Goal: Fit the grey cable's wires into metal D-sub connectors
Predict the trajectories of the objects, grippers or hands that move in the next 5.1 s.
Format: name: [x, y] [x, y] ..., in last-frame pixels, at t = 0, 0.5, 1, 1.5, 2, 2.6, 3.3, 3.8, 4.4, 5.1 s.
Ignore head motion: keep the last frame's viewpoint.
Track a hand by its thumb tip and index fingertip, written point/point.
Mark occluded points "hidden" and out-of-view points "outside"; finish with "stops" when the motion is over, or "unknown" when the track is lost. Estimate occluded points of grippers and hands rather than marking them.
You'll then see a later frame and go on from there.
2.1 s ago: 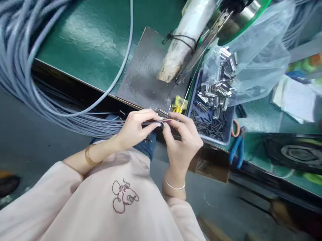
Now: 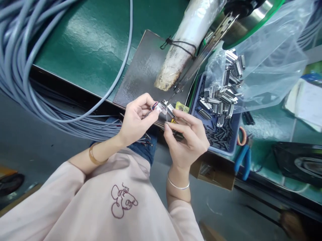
metal D-sub connector: [169, 109] [169, 107] [169, 109] [169, 107] [169, 115] [166, 123] [165, 122] [166, 126] [161, 119] [160, 121]
grey cable with coloured wire ends: [148, 112] [148, 111] [148, 113] [148, 111] [149, 120] [150, 131] [150, 131] [151, 133] [148, 123] [149, 123]
thin solder wire: hidden hidden hidden hidden hidden hidden hidden hidden [194, 123] [192, 104]
left hand: [162, 110]/[154, 112] [163, 109]/[153, 112] [163, 112]/[156, 115] [161, 111]/[155, 113] [158, 123]/[159, 111] [163, 136]/[159, 124] [161, 134]/[162, 128] [159, 133]/[169, 124] [160, 132]/[152, 122] [160, 129]/[153, 123]
right hand: [165, 125]/[167, 125] [164, 125]/[166, 123] [165, 123]/[167, 123] [164, 122]/[167, 121] [170, 127]/[172, 128] [168, 132]/[168, 134] [169, 131]/[169, 135] [164, 132]/[167, 136] [201, 144]/[207, 140] [162, 131]/[165, 132]

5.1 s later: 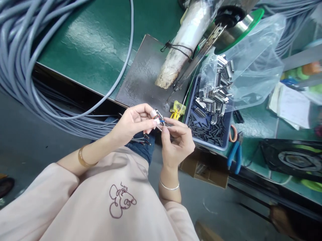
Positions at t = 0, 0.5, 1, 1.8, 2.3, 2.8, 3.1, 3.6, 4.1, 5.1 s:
metal D-sub connector: [160, 118] [166, 111] [167, 106] [167, 105] [167, 103] [168, 109] [169, 116] [165, 125] [165, 132] [160, 123]
grey cable with coloured wire ends: [150, 120] [151, 114] [149, 112] [149, 112] [148, 110] [149, 114] [151, 119] [152, 129] [150, 136] [146, 125]
thin solder wire: [189, 102] [188, 90] [190, 88] [191, 87] [191, 88] [191, 90] [185, 98] [188, 96] [187, 98] [187, 100]
left hand: [161, 125]/[154, 120] [160, 115]/[152, 113] [158, 108]/[153, 110] [160, 108]/[155, 109] [160, 107]/[155, 107] [160, 113]/[157, 109] [161, 121]/[156, 118] [162, 134]/[156, 127] [157, 141]/[160, 139] [155, 130]/[151, 128]
right hand: [161, 128]/[165, 129] [165, 122]/[169, 123] [167, 118]/[170, 120] [167, 118]/[171, 120] [165, 114]/[170, 114] [166, 119]/[171, 123] [187, 125]/[191, 125] [164, 127]/[163, 127] [163, 131]/[162, 135] [160, 134]/[164, 137]

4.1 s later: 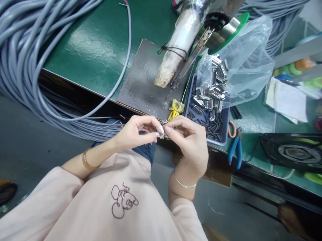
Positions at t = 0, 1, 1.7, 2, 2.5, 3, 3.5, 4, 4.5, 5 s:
metal D-sub connector: [165, 129] [161, 121] [165, 103] [166, 101] [164, 102] [166, 99] [167, 106] [165, 117] [166, 114] [167, 119]
grey cable with coloured wire ends: [151, 133] [148, 122] [151, 108] [150, 107] [149, 108] [149, 107] [149, 111] [149, 119] [146, 122] [145, 124]
thin solder wire: [184, 96] [185, 98] [189, 87] [189, 85] [188, 84] [190, 82] hidden hidden hidden hidden
left hand: [158, 138]/[161, 135] [156, 126]/[152, 125] [160, 106]/[154, 108] [161, 104]/[155, 105] [161, 104]/[154, 106] [161, 102]/[156, 105] [161, 109]/[156, 110] [159, 117]/[155, 112] [155, 124]/[153, 113] [156, 127]/[158, 124]
right hand: [163, 127]/[163, 132] [160, 131]/[165, 133] [166, 114]/[170, 117] [165, 112]/[169, 114] [166, 114]/[170, 117] [166, 110]/[169, 112] [164, 116]/[170, 118] [170, 116]/[175, 120] [168, 122]/[173, 127] [169, 126]/[172, 131]

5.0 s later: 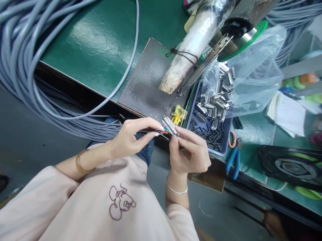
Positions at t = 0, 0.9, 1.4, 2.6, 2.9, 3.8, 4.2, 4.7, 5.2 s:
metal D-sub connector: [170, 126] [162, 121] [164, 112] [169, 105] [169, 105] [169, 118] [175, 128] [171, 132] [169, 126]
grey cable with coloured wire ends: [147, 131] [147, 128] [149, 121] [151, 113] [151, 112] [151, 122] [149, 128] [149, 131] [152, 129]
thin solder wire: hidden hidden [193, 95] [194, 91] hidden hidden hidden [216, 135] hidden
left hand: [157, 134]/[161, 131] [156, 132]/[153, 130] [162, 122]/[158, 122] [161, 113]/[159, 115] [161, 113]/[157, 117] [160, 122]/[160, 125] [162, 132]/[161, 123] [155, 135]/[159, 137] [153, 133]/[159, 134]
right hand: [171, 133]/[175, 139] [164, 130]/[169, 136] [167, 122]/[170, 126] [168, 116]/[173, 122] [168, 115]/[172, 120] [176, 121]/[182, 124] [172, 130]/[179, 137] [231, 164]/[276, 173] [167, 138]/[171, 140]

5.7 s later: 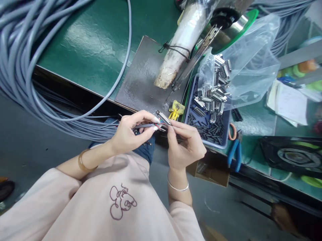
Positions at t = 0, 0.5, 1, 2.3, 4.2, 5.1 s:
metal D-sub connector: [164, 118] [163, 117] [159, 119] [166, 100] [160, 130] [170, 120]
grey cable with coloured wire ends: [145, 126] [146, 121] [143, 125] [147, 108] [141, 126] [145, 126]
thin solder wire: hidden hidden [184, 96] hidden hidden [197, 99]
left hand: [155, 128]/[157, 124] [156, 126]/[155, 124] [151, 131]/[151, 128] [159, 106]/[155, 106] [152, 129]/[149, 129] [154, 129]/[151, 123]
right hand: [167, 128]/[171, 129] [165, 126]/[170, 127] [162, 129]/[167, 131] [165, 112]/[169, 113] unknown

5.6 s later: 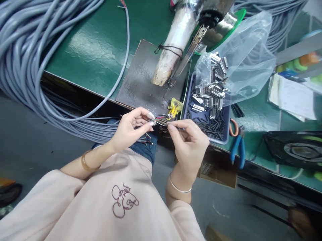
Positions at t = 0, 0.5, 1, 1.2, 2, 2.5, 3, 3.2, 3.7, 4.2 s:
metal D-sub connector: [170, 118] [167, 116] [168, 123] [165, 125] [158, 110] [159, 104] [162, 96] [163, 96] [162, 97] [161, 97]
grey cable with coloured wire ends: [146, 123] [144, 122] [145, 130] [146, 131] [144, 118] [146, 110] [147, 102] stops
thin solder wire: [185, 96] [183, 95] [182, 95] [180, 95] [182, 104] hidden hidden hidden hidden hidden
left hand: [155, 125]/[152, 121] [151, 124]/[150, 120] [153, 131]/[159, 126] [157, 134]/[161, 131] [155, 120]/[149, 120] [155, 110]/[149, 110] [158, 102]/[153, 103] [157, 102]/[154, 101] [158, 104]/[152, 103] [157, 106]/[152, 104]
right hand: [169, 125]/[168, 128] [165, 126]/[166, 127] [162, 125]/[168, 122] [169, 123]/[168, 121] [190, 127]/[203, 115] [163, 115]/[165, 118] [164, 111]/[169, 113] [165, 108]/[168, 109] [163, 107]/[166, 111] [162, 108]/[166, 113]

